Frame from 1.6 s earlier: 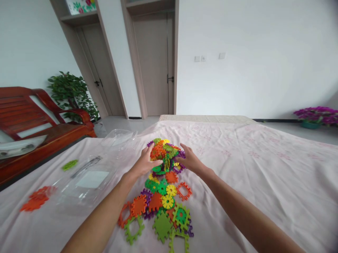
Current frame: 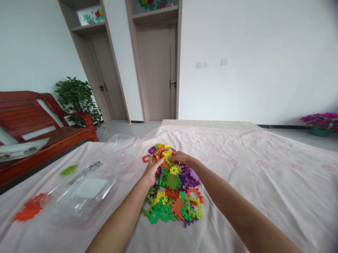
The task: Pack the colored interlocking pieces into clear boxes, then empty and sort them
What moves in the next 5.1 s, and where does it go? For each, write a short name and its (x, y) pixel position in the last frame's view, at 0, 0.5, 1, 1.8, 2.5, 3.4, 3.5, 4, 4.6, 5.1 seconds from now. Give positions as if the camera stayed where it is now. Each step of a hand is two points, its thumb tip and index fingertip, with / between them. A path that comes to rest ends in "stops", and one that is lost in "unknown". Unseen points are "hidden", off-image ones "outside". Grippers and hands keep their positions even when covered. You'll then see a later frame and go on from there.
pile of colorful interlocking pieces: (170, 186) (169, 189) (167, 191) (168, 195) (169, 193) (172, 190) (171, 190) (172, 192) stops
right hand: (170, 161)/(171, 161) (174, 174)/(165, 164) (180, 162)/(179, 160) (163, 174)/(164, 164) (181, 162)/(178, 158) (190, 167)/(187, 169) (190, 168)/(187, 169) (191, 168)/(188, 169) (192, 167)/(189, 168) (194, 165)/(191, 166)

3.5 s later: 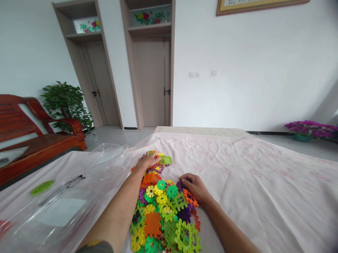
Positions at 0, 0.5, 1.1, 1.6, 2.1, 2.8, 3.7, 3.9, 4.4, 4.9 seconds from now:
pile of colorful interlocking pieces: (163, 206) (162, 210) (162, 209) (162, 213) (162, 212) (161, 214) (175, 218) (171, 219) (175, 218) (179, 217)
left hand: (161, 159)/(156, 154) (165, 184)/(162, 179) (167, 159)/(163, 155) (171, 174)/(167, 178) (178, 165)/(176, 165) (147, 175)/(148, 172) (171, 165)/(173, 163) (155, 170)/(158, 167) (165, 173)/(167, 169) (177, 165)/(179, 161)
right hand: (182, 180)/(180, 182) (183, 180)/(180, 181) (184, 180)/(181, 180) (186, 177)/(184, 178) (189, 176)/(186, 177) (185, 175)/(182, 168) (192, 171)/(186, 171) (192, 171)/(186, 171) (191, 172)/(186, 171) (200, 173)/(196, 170)

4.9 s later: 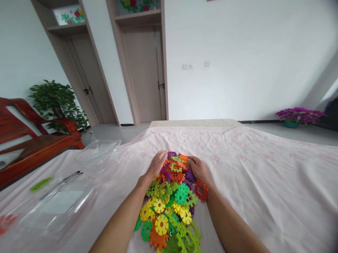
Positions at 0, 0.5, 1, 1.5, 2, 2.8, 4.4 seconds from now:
pile of colorful interlocking pieces: (170, 199) (168, 195) (168, 192) (166, 187) (168, 179) (168, 175) (168, 171)
left hand: (167, 154)/(170, 151) outside/(205, 243) (182, 197)/(187, 188) outside/(181, 234) (171, 185)/(177, 173) (166, 184)/(172, 171) (153, 168)/(151, 162)
right hand: (190, 160)/(186, 158) (190, 162)/(186, 159) (192, 158)/(188, 156) (191, 157)/(187, 160) (191, 158)/(188, 162) (191, 159)/(187, 161) (183, 144)/(182, 148)

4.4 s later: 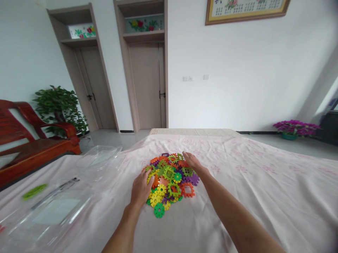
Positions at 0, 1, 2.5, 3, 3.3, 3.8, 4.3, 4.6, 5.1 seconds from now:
pile of colorful interlocking pieces: (168, 181) (167, 185) (166, 188) stops
solid purple square piece: (194, 180) (194, 180) (201, 175) (224, 167) stops
green window square piece: hidden (190, 185) (190, 185) (190, 185) (190, 185) (190, 185) (192, 184) (201, 168) (202, 167)
right hand: (183, 153)/(182, 157) (183, 164)/(179, 165) (202, 173)/(200, 172) (230, 169)/(229, 166) (224, 171)/(223, 166) (209, 170)/(209, 172) (195, 183)/(197, 183) (205, 169)/(206, 169) (203, 175)/(199, 170)

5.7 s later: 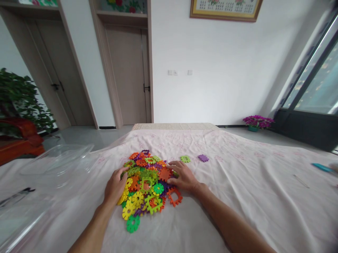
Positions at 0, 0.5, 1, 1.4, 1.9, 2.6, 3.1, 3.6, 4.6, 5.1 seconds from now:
solid orange square piece: (165, 174) (173, 169) (181, 160) (212, 153) (219, 160) (221, 162) (221, 162) hidden hidden hidden
orange toothed piece: hidden hidden (178, 169) (178, 169) (178, 169) (178, 169) (188, 160) (221, 160) stops
orange toothed piece: hidden hidden (174, 167) (174, 167) (174, 167) (174, 167) (174, 167) (174, 167) (177, 168) (181, 164)
right hand: (167, 182)/(166, 168) (174, 176)/(174, 165) (182, 163)/(181, 159) (211, 155)/(216, 154) (220, 163)/(218, 161) (182, 173)/(179, 171) (194, 158)/(191, 161) (227, 160)/(226, 159) (184, 171)/(178, 164) (185, 163)/(181, 162)

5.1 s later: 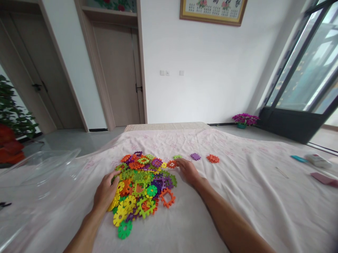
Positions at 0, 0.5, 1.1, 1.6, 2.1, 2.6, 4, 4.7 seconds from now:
orange toothed piece: (172, 164) (194, 160) (211, 157) stops
solid green toothed piece: (173, 181) (173, 181) (173, 181) (173, 180) (176, 169) (176, 159) stops
purple window square piece: hidden hidden hidden hidden hidden (169, 183) (177, 164) (196, 155)
purple window square piece: hidden hidden hidden hidden hidden (161, 184) (169, 165) (173, 169)

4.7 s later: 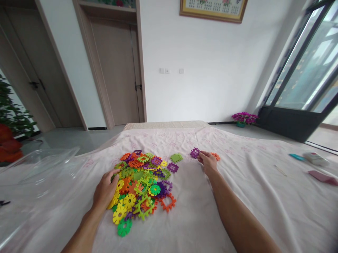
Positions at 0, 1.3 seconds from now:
right hand: (199, 152)/(201, 153) (178, 162)/(177, 166)

